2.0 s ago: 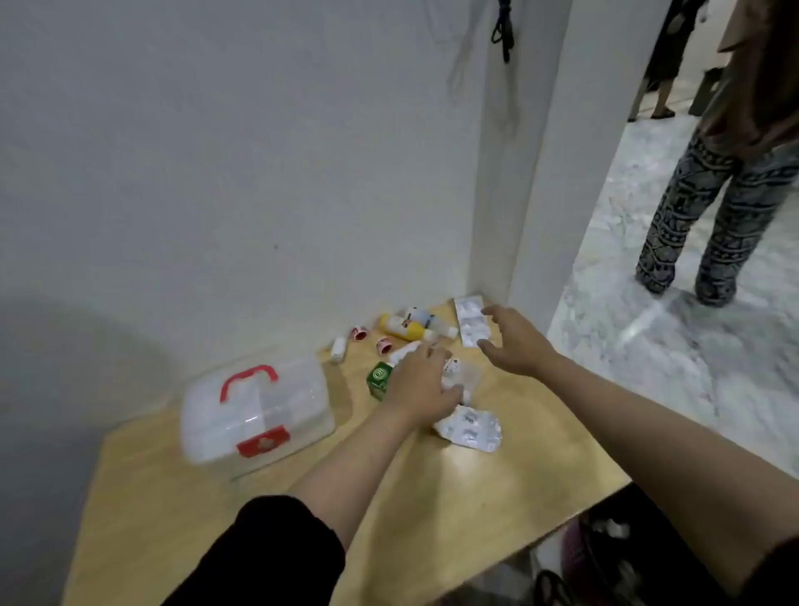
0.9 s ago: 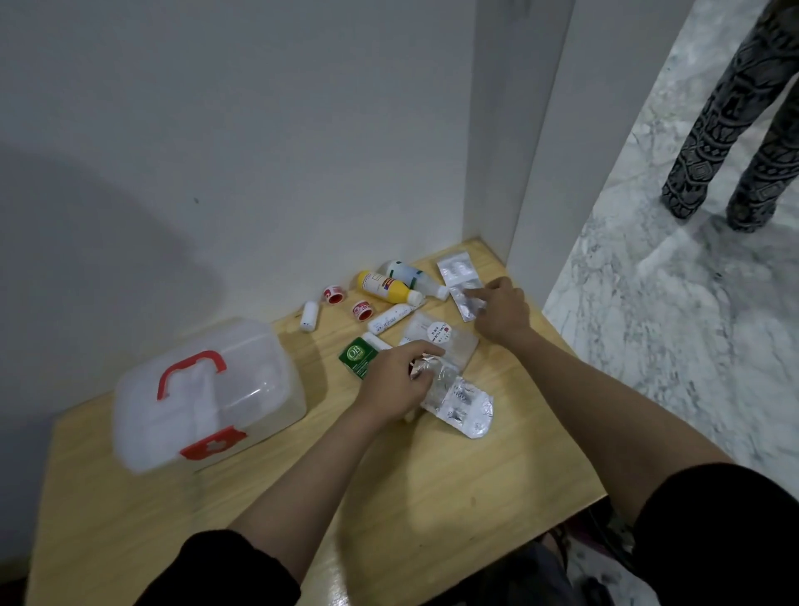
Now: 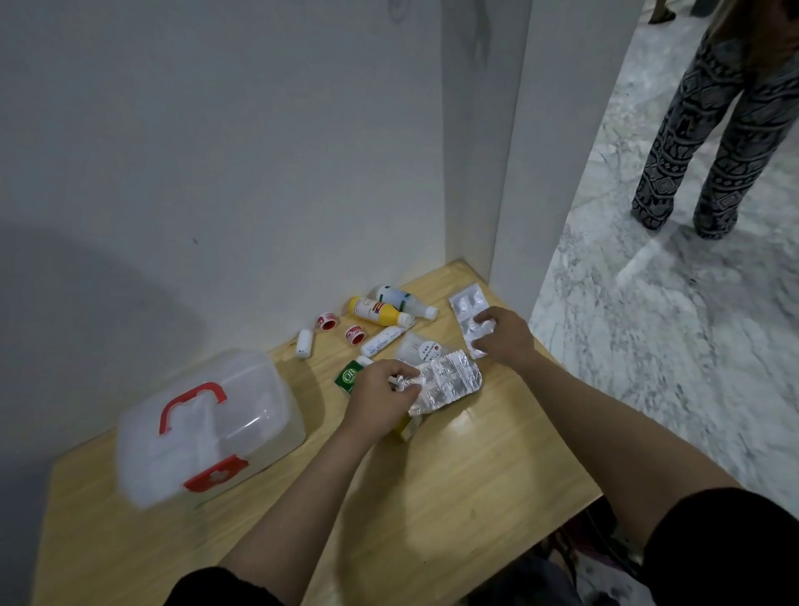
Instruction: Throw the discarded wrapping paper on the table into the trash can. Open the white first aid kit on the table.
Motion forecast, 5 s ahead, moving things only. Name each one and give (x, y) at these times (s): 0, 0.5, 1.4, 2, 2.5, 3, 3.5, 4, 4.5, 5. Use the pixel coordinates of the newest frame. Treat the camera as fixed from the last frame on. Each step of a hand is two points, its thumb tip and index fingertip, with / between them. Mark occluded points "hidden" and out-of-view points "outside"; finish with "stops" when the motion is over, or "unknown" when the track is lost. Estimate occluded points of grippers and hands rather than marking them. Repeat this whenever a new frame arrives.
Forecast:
crinkled silver foil pill wrapper: (441, 381) (568, 371) (696, 452) hidden hidden hidden hidden hidden hidden hidden
flat silver foil pill strip: (473, 317) (647, 375) (730, 484) hidden hidden hidden hidden hidden hidden hidden
white first aid kit with red handle: (210, 429) (210, 429) (210, 429) (210, 429) (210, 429) (225, 426) (226, 426) (223, 429) (220, 423) (226, 415)
left hand: (418, 383)/(419, 371) (545, 377)/(548, 360) (694, 452)/(671, 435) (532, 321)/(522, 298) (224, 424)/(213, 400) (217, 491)/(182, 443) (217, 485)/(179, 450) (182, 488)/(171, 466) (215, 471)/(96, 476) (211, 456)/(109, 466)
right hand: (476, 345)/(474, 324) (629, 394)/(649, 364) (727, 481)/(740, 482) (556, 323)/(560, 303) (277, 393)/(262, 375) (247, 439)/(225, 426) (258, 437)/(242, 433) (245, 468)/(219, 462) (238, 452)/(207, 449) (192, 371)/(184, 351)

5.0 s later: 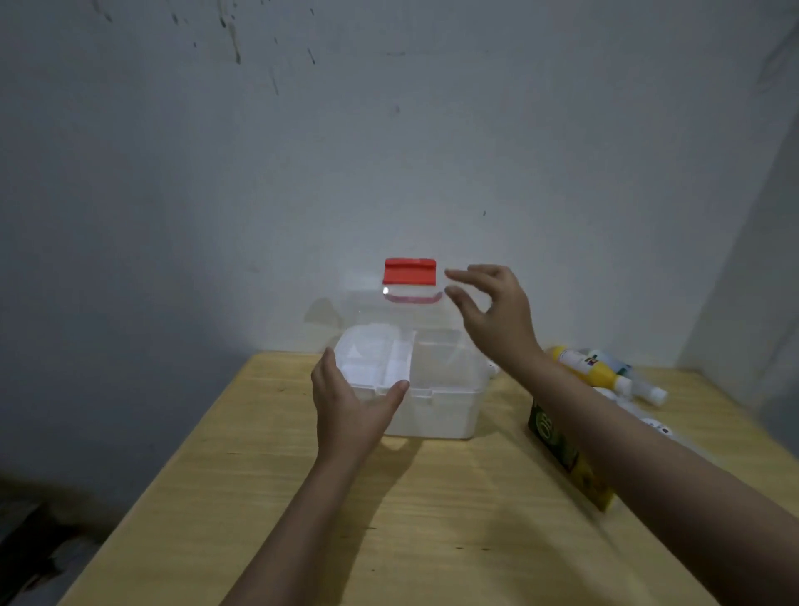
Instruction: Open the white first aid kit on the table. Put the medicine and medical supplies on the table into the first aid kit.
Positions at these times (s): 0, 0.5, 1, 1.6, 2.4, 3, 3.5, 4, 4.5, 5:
green and yellow medicine box: (568, 455) (568, 455) (582, 441) (557, 359) (437, 359) (416, 372) (427, 374) stops
pair of white bandage rolls: (627, 438) (627, 438) (627, 438) (627, 438) (627, 438) (627, 438) (627, 438) (627, 438) (627, 438) (597, 432)
right hand: (449, 288)/(447, 272) (467, 256)/(474, 234) (590, 454)/(595, 425) (603, 368)/(610, 359) (443, 326)/(454, 331) (424, 379)/(422, 368) (442, 350)/(432, 346) (629, 442)/(628, 428) (612, 483)/(614, 459) (599, 468)/(622, 434)

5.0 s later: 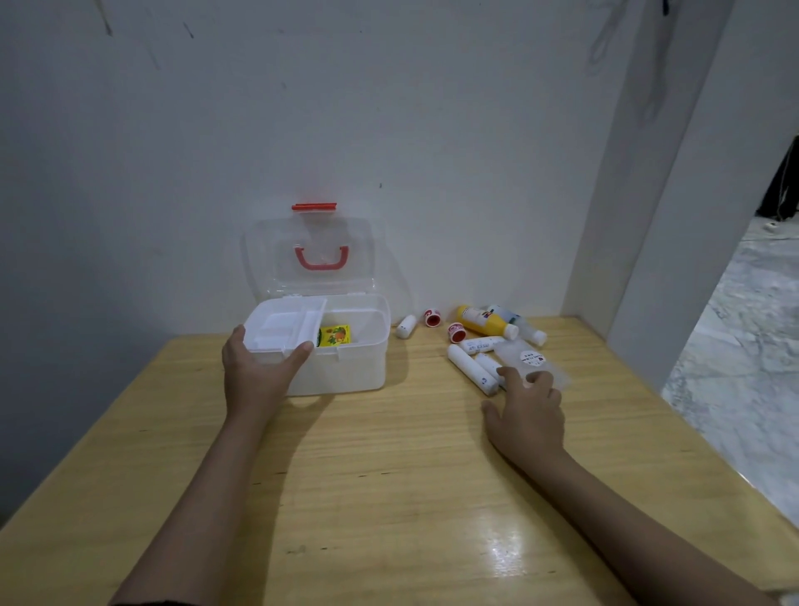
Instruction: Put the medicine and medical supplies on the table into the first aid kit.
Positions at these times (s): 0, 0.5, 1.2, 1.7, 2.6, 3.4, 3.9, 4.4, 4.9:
pair of white bandage rolls: (479, 369) (473, 365) (364, 327) (366, 332) (370, 321) stops
clear plastic packet with round label: (531, 362) (531, 362) hidden hidden (532, 364) (451, 305) (339, 317) (337, 318) (330, 326)
right hand: (485, 400)/(504, 370) (479, 379)/(482, 364) (374, 312)/(362, 315) (373, 319)/(361, 320) (536, 386)/(545, 369) (485, 315)/(492, 300) (352, 313)/(359, 299) (359, 315)/(364, 304) (346, 330)/(343, 328)

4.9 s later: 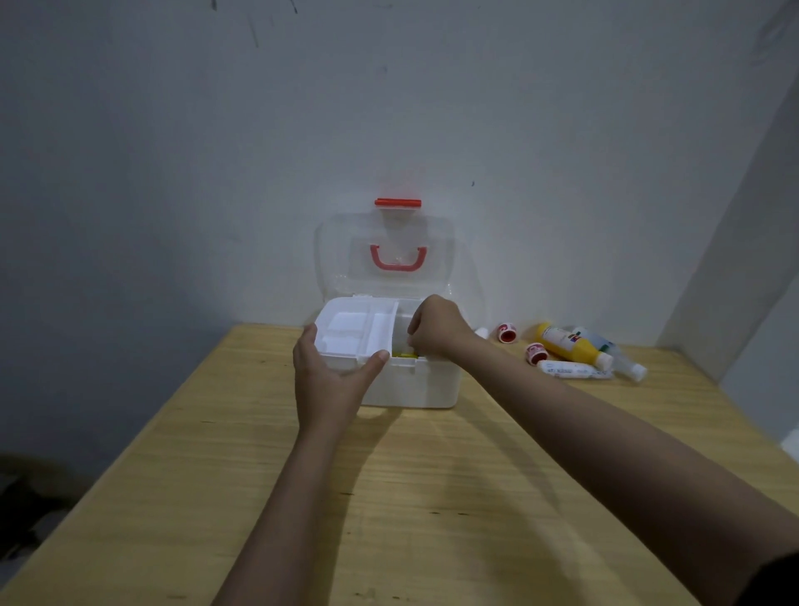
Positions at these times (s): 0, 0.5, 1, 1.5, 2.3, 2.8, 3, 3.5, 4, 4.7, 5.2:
yellow bottle with white cap: (573, 346) (573, 346) (570, 344) (570, 335) (418, 335) (412, 346) stops
clear bottle with green label: (613, 355) (613, 355) (613, 355) (613, 355) (613, 355) (613, 355) (613, 355) (605, 350) (620, 327) (456, 332) (443, 341)
left hand: (383, 352)/(313, 320) (382, 352)/(313, 320) (383, 354)/(314, 321) (381, 354)/(314, 321) (383, 352)/(312, 320) (384, 350)/(315, 318) (380, 348)/(317, 312) (374, 349)/(333, 309) (373, 348)/(328, 309) (378, 349)/(318, 305) (377, 348)/(315, 309)
right hand: (419, 339)/(414, 336) (491, 313)/(482, 305) (592, 361)/(599, 353) (606, 339)/(602, 325) (422, 316)/(428, 303) (419, 332)/(420, 320) (512, 340)/(509, 334) (632, 368)/(642, 353) (652, 332)/(654, 331) (459, 304)/(457, 290) (462, 322)/(464, 317)

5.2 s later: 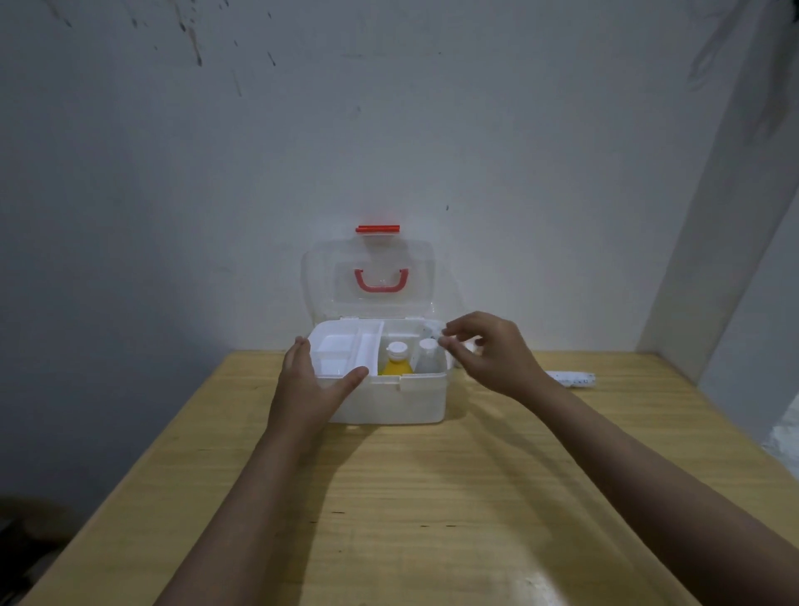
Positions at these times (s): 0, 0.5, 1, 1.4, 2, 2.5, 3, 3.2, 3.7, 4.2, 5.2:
red and white tape roll: hidden (515, 357) (498, 353) (499, 359) (500, 370) (501, 376) (494, 379) (494, 379) (483, 316) (344, 320) (342, 334)
red and white tape roll: (491, 346) (491, 346) (491, 346) (487, 350) (483, 367) (481, 382) (474, 383) (473, 383) (460, 316) (326, 332) (323, 343)
right hand: (442, 339)/(445, 334) (510, 360)/(513, 357) (489, 362)/(494, 339) (483, 351)/(488, 344) (483, 374)/(487, 370) (478, 390)/(483, 379) (477, 392)/(473, 382) (477, 394)/(474, 385) (465, 326)/(466, 318) (322, 337)/(330, 328) (550, 380)/(547, 368)

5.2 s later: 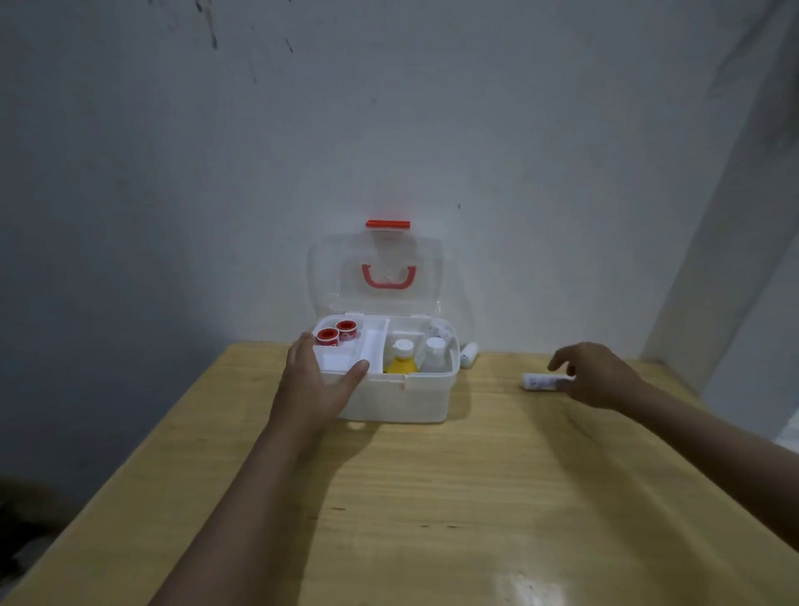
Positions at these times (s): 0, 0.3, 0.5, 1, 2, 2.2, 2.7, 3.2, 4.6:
long white bandage roll: (548, 382) (563, 385) (555, 382) (481, 314) (370, 344) stops
short white bandage roll: (469, 355) (469, 355) (469, 355) (469, 355) (469, 355) (469, 355) (469, 353) (404, 302) (334, 360)
left hand: (365, 362)/(312, 327) (366, 363)/(313, 328) (366, 362)/(312, 327) (367, 362)/(313, 327) (367, 360)/(312, 323) (366, 362)/(312, 324) (366, 362)/(314, 324) (367, 362)/(310, 326) (369, 364)/(290, 315)
right hand: (555, 385)/(552, 372) (574, 385)/(569, 380) (570, 380)/(564, 375) (507, 313)/(499, 302) (455, 305)/(445, 303) (476, 341)/(469, 337) (472, 362)/(473, 367) (423, 313)/(420, 305) (426, 302)/(433, 287)

